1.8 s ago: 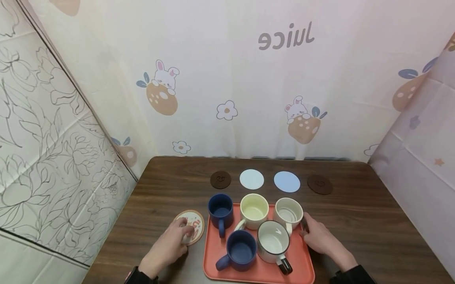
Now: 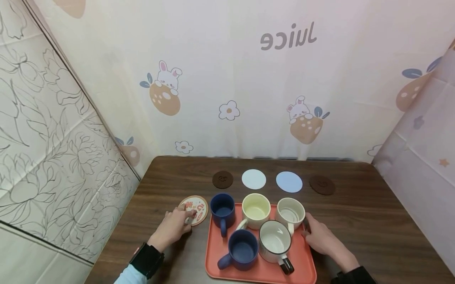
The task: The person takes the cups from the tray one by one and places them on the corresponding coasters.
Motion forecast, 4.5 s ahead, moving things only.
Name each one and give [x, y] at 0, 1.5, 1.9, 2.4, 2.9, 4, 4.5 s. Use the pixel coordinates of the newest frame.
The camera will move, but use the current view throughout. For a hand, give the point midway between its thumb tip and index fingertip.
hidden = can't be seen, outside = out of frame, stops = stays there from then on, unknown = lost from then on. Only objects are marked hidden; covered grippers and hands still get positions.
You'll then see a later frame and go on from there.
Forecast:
round patterned coaster with orange print: [193, 211] [193, 199] [193, 195] [194, 191] [194, 189] [193, 181] [192, 179]
left hand: [199, 222] [200, 209] [201, 207] [202, 200] [204, 198] [204, 190] [202, 186]

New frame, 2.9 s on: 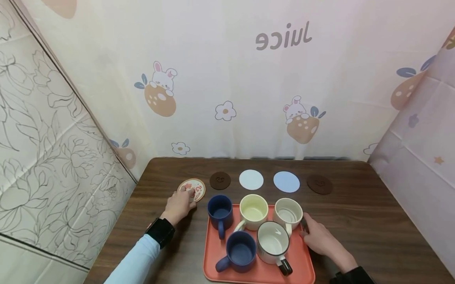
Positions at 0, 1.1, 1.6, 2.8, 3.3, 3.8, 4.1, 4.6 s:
round patterned coaster with orange print: [191, 191] [190, 182] stops
left hand: [201, 200] [201, 191] [199, 188] [229, 230] [230, 233] [224, 232] [219, 230] [219, 229]
right hand: [308, 225] [308, 226] [308, 226] [309, 231] [310, 232] [310, 238] stops

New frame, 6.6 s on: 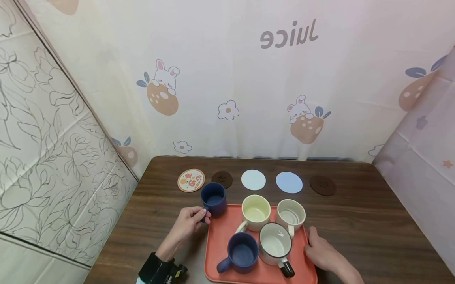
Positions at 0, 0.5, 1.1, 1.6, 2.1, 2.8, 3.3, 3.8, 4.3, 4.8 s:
dark blue mug: [214, 199] [201, 189] [192, 179] [190, 174] stops
left hand: [214, 214] [203, 202] [195, 191] [194, 185] [192, 183] [193, 182] [193, 182] [192, 182] [189, 181] [221, 238]

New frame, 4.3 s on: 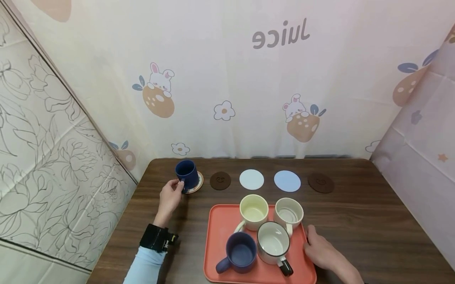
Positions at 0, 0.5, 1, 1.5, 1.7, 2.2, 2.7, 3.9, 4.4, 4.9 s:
dark blue mug: [242, 252] [242, 252] [242, 252] [241, 252] [241, 253] [242, 252] [234, 255] [216, 222] [215, 208] [215, 195]
left hand: [187, 183] [219, 238] [231, 269] [234, 273] [234, 273] [234, 275] [225, 276] [213, 237] [218, 222] [220, 210]

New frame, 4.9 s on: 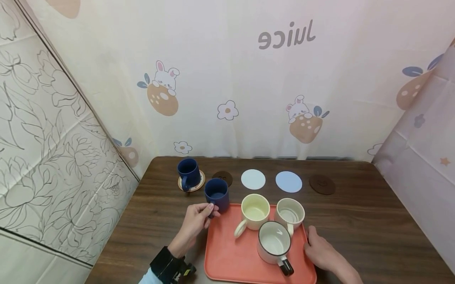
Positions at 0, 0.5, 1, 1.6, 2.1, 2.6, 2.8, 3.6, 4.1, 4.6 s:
dark blue mug: [217, 194] [218, 183] [218, 175] [220, 172] stops
left hand: [221, 208] [223, 195] [224, 184] [226, 181] [227, 181] [227, 180] [227, 181] [222, 181] [233, 203] [251, 227]

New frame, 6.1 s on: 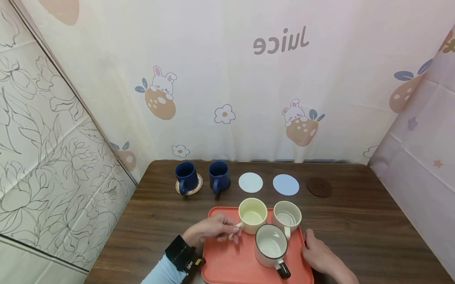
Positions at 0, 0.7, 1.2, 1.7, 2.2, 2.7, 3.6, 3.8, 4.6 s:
pale yellow mug: [252, 215] [252, 215] [249, 198] [247, 187] [250, 180] [251, 177] stops
left hand: [247, 235] [247, 234] [250, 220] [254, 208] [259, 200] [261, 194] [263, 191] stops

